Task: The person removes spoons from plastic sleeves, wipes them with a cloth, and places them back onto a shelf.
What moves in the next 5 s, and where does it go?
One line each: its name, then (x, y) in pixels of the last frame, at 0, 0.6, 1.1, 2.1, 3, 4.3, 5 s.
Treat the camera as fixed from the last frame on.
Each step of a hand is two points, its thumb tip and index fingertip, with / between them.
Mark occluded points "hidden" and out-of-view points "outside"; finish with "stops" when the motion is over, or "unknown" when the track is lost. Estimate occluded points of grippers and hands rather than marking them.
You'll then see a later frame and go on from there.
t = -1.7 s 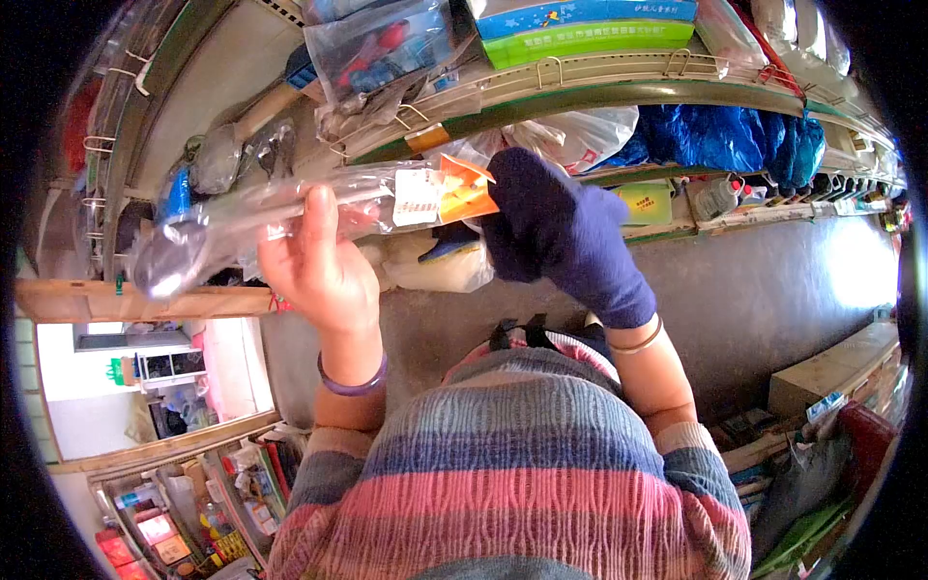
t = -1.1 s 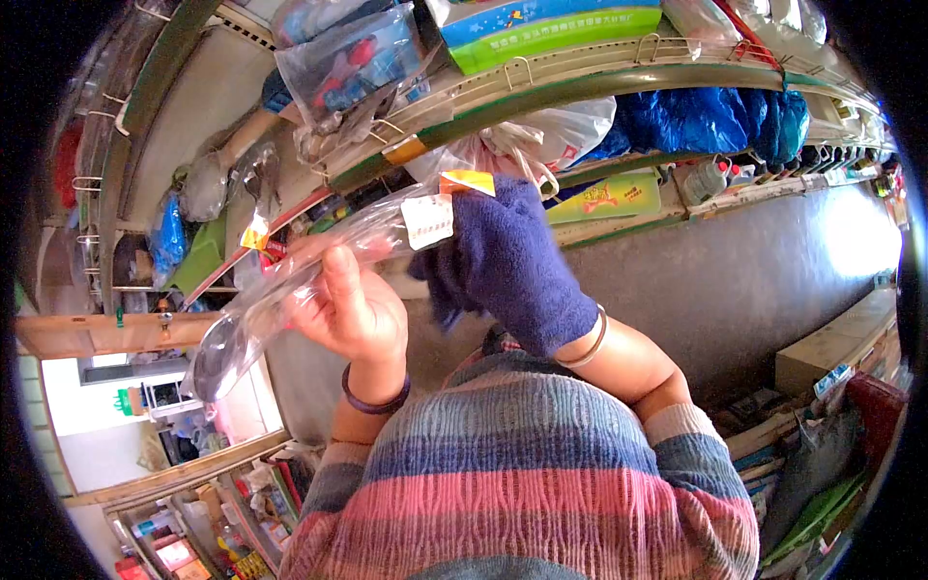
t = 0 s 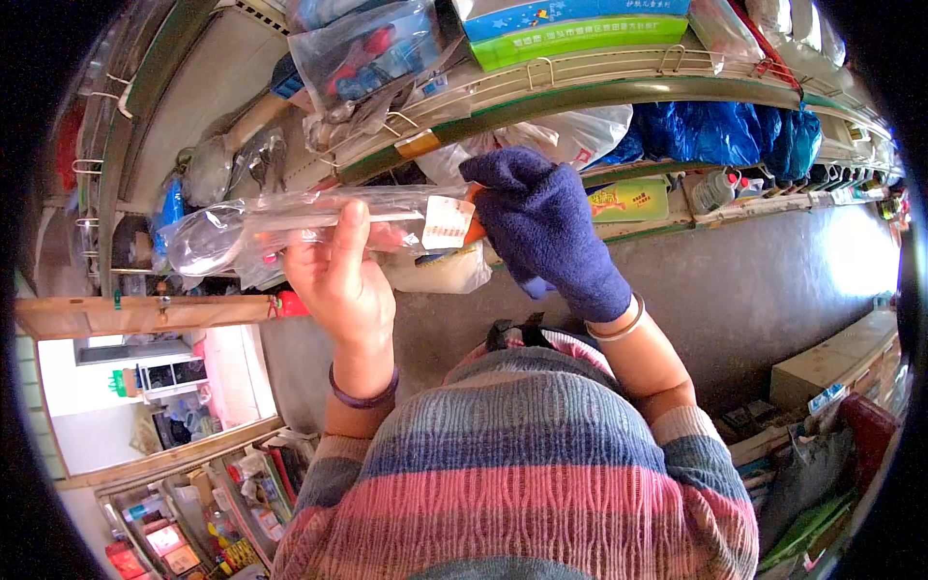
spoon in clear plastic sleeve with orange label: (326, 225) (317, 236) (311, 206) (268, 193) stops
metal spoon: (478, 254) hidden hidden hidden hidden (495, 202) (505, 225)
navy knit glove used as a cloth: (544, 229) (558, 221) (511, 276) (536, 294) (528, 241) (572, 219) (575, 218)
left hand: (348, 209)/(340, 195) (348, 212)/(341, 202) (345, 201)/(349, 203) (340, 118)/(334, 103) (387, 198)/(398, 188) (462, 260)/(476, 290) (487, 268)/(494, 296)
right hand: (472, 207)/(471, 180) (503, 188)/(510, 161) (463, 268)/(480, 258) (503, 286)/(507, 268) (464, 244)/(467, 238) (518, 155)/(510, 171) (517, 170)/(523, 147)

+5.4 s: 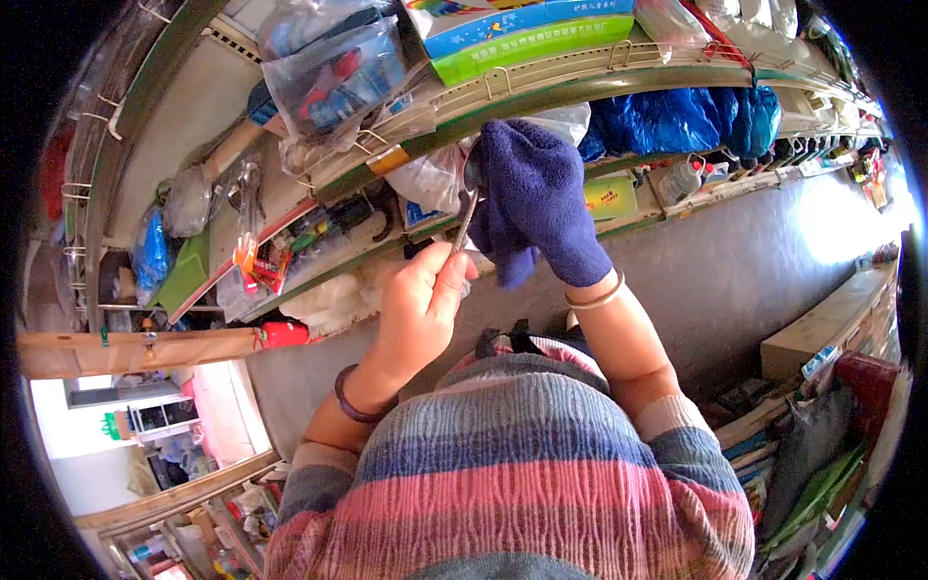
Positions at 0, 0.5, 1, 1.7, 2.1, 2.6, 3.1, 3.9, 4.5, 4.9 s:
metal spoon: (470, 212) (478, 233) (454, 194) (478, 210) (478, 211) (451, 214) (431, 190) (452, 193) stops
navy knit glove used as a cloth: (532, 199) (574, 163) (557, 186) (538, 176) (541, 180) (551, 180) (536, 190) (517, 206) (515, 212) (507, 219)
left hand: (461, 252)/(466, 276) (454, 271)/(458, 290) (413, 210)/(411, 213) (456, 234)/(445, 243) (452, 237)/(439, 246) (426, 237)/(432, 262) (418, 225)/(455, 249) (383, 226)/(481, 235) (443, 244)/(478, 266) (439, 240)/(471, 261)
right hand: (475, 156)/(479, 143) (546, 113)/(544, 109) (502, 173)/(511, 126) (488, 149)/(487, 117) (501, 171)/(495, 113) (500, 154)/(517, 121) (481, 170)/(475, 141) (469, 201)/(457, 178) (466, 208)/(467, 189) (447, 203)/(443, 183)

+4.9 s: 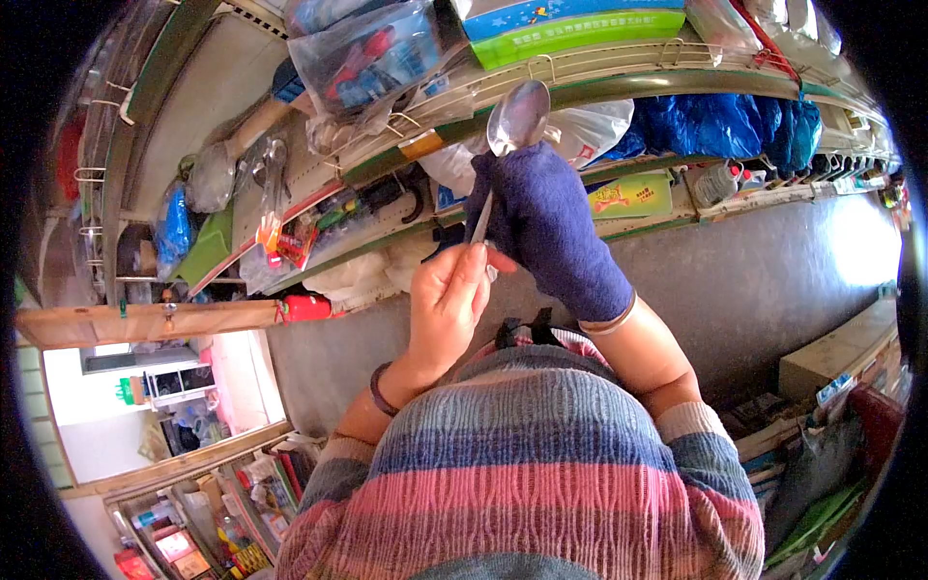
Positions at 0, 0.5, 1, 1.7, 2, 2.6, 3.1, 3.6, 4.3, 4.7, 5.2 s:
metal spoon: (489, 196) (483, 171) (510, 175) (440, 170) (462, 216) (457, 206) (355, 168) (394, 199) (495, 156) (477, 157) (510, 166)
navy knit glove used as a cloth: (548, 225) (540, 236) (521, 263) (547, 249) (542, 257) (541, 261) (559, 283) (544, 264) (526, 232) (532, 230) (546, 232)
left hand: (474, 245)/(506, 268) (381, 215)/(420, 171) (386, 197)/(407, 148) (409, 154)/(429, 138) (454, 178)/(461, 169) (429, 163)/(440, 160) (318, 141)/(326, 138) (365, 170)/(373, 163) (476, 222)/(464, 223) (487, 217)/(479, 211) (483, 228)/(475, 200)
right hand: (484, 202)/(481, 180) (505, 214)/(498, 195) (460, 239)/(459, 225) (498, 254)/(493, 219) (488, 264)/(475, 241) (471, 243)/(482, 240) (504, 272)/(514, 253) (504, 249)/(500, 236) (466, 213)/(464, 195) (478, 199)/(473, 169) (502, 202)/(507, 187)

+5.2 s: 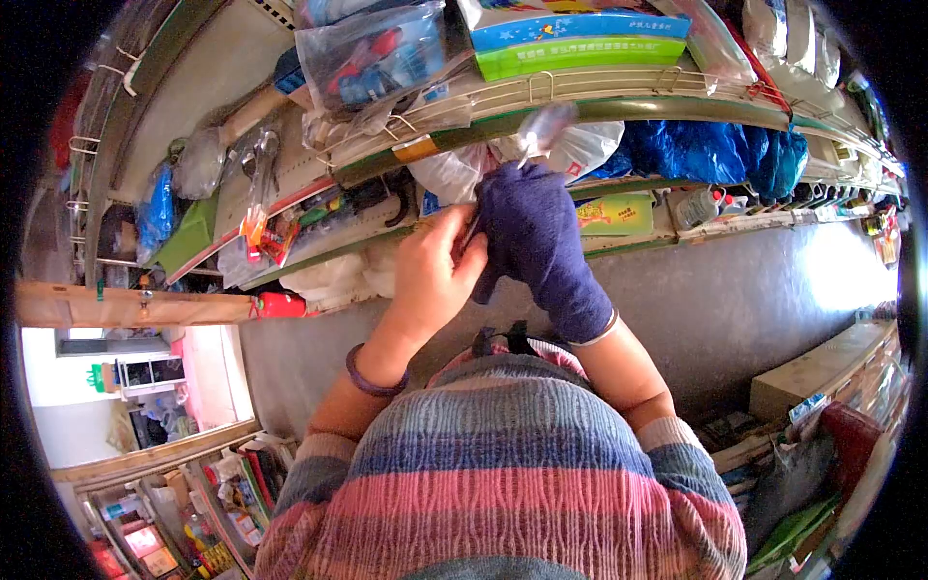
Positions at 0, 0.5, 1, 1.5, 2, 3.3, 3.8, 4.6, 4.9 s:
metal spoon: (508, 177) (516, 182) (520, 215) (517, 227) (515, 228) (490, 246) (482, 248) (474, 249) (475, 254)
navy knit glove used as a cloth: (536, 244) (545, 246) (587, 218) (579, 227) (579, 231) (581, 250) (585, 246) (576, 248) (577, 253)
left hand: (477, 235)/(472, 208) (478, 219)/(482, 235) (490, 260)/(492, 278) (494, 274)/(497, 289) (477, 259)/(486, 293) (449, 277)/(433, 276) (429, 279)/(419, 270) (428, 275)/(416, 274) (421, 282)/(413, 275)
right hand: (496, 212)/(502, 197) (488, 206)/(504, 194) (540, 181)/(567, 185) (542, 180)/(562, 176) (534, 194)/(559, 182) (529, 259)/(532, 230) (523, 257)/(524, 235) (510, 261)/(516, 245) (511, 255)/(526, 253)

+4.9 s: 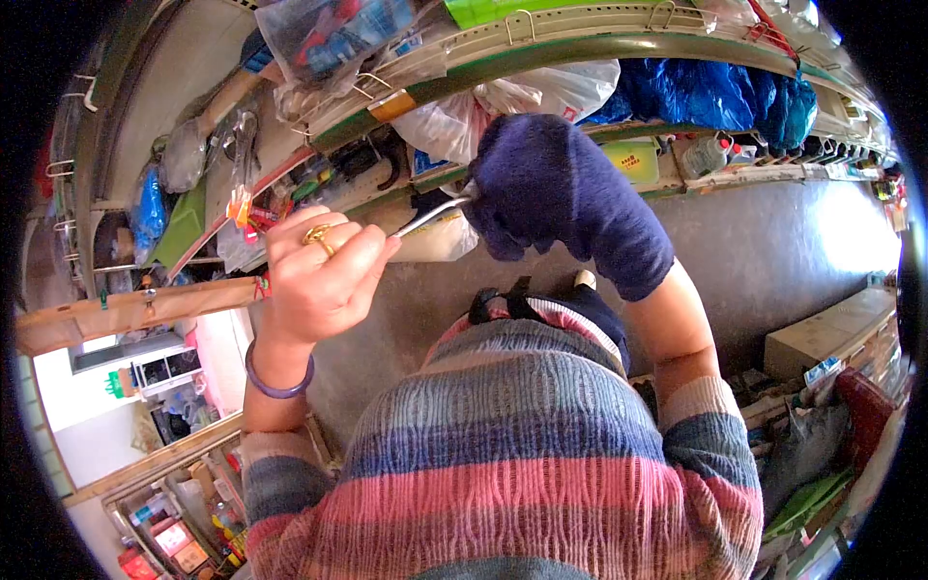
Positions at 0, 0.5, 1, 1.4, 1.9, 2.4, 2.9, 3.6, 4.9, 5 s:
metal spoon: (445, 207) (433, 198) (396, 165) (413, 159) (421, 165) (416, 164) (362, 173) (267, 160) hidden hidden
metal spoon: hidden hidden hidden hidden hidden hidden hidden hidden (318, 65) (304, 50)
navy knit glove used as a cloth: (566, 199) (551, 197) (520, 195) (498, 202) (500, 201) (477, 242) (475, 251) (475, 279) (531, 275) (536, 272)
left hand: (388, 245)/(375, 237) (384, 229)/(369, 232) (362, 216)/(365, 230) (397, 208)/(394, 225) (388, 216)/(391, 219) (334, 247)/(316, 183) (370, 188)/(393, 170) (266, 156)/(276, 150) (287, 71)/(286, 71) (279, 70)/(279, 72)
right hand: (488, 205)/(507, 201) (464, 194)/(470, 176) (440, 179)/(432, 144) (420, 166)/(410, 113) (413, 174)/(404, 165) (394, 225)/(390, 216) (413, 258)/(395, 232) (440, 312)/(436, 292) (491, 258)/(499, 222) (490, 254)/(497, 220)

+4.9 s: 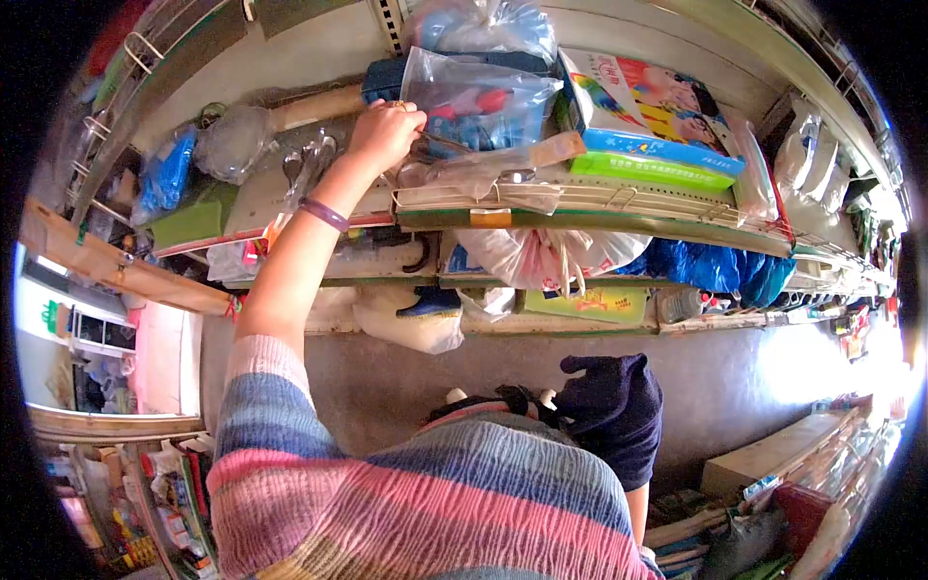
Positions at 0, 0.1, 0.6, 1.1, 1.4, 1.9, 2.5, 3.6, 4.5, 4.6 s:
metal spoon: (447, 144) (447, 124) (534, 153) (610, 292) (608, 258) (622, 297) (614, 303) (593, 332) (581, 327) (596, 315)
navy knit glove used as a cloth: (613, 410) (618, 409) (636, 364) (657, 338) (671, 335) (671, 329) (663, 330) (658, 362) (648, 351) (654, 343)
left hand: (415, 132)/(414, 132) (414, 128)/(412, 129) (492, 208)/(494, 202) (567, 307)/(594, 281) (558, 296)/(564, 277) (599, 329)/(594, 327) (596, 333)/(589, 337) (580, 336)/(573, 339) (568, 338)/(550, 339) (582, 326)/(565, 329)
right hand: (583, 392)/(599, 368) (583, 389)/(598, 367) (601, 344)/(615, 323) (628, 291)/(646, 283) (658, 284)/(666, 277) (647, 282)/(652, 276) (630, 294)/(648, 279) (622, 361)/(620, 340) (612, 339)/(610, 320) (622, 328)/(623, 308)

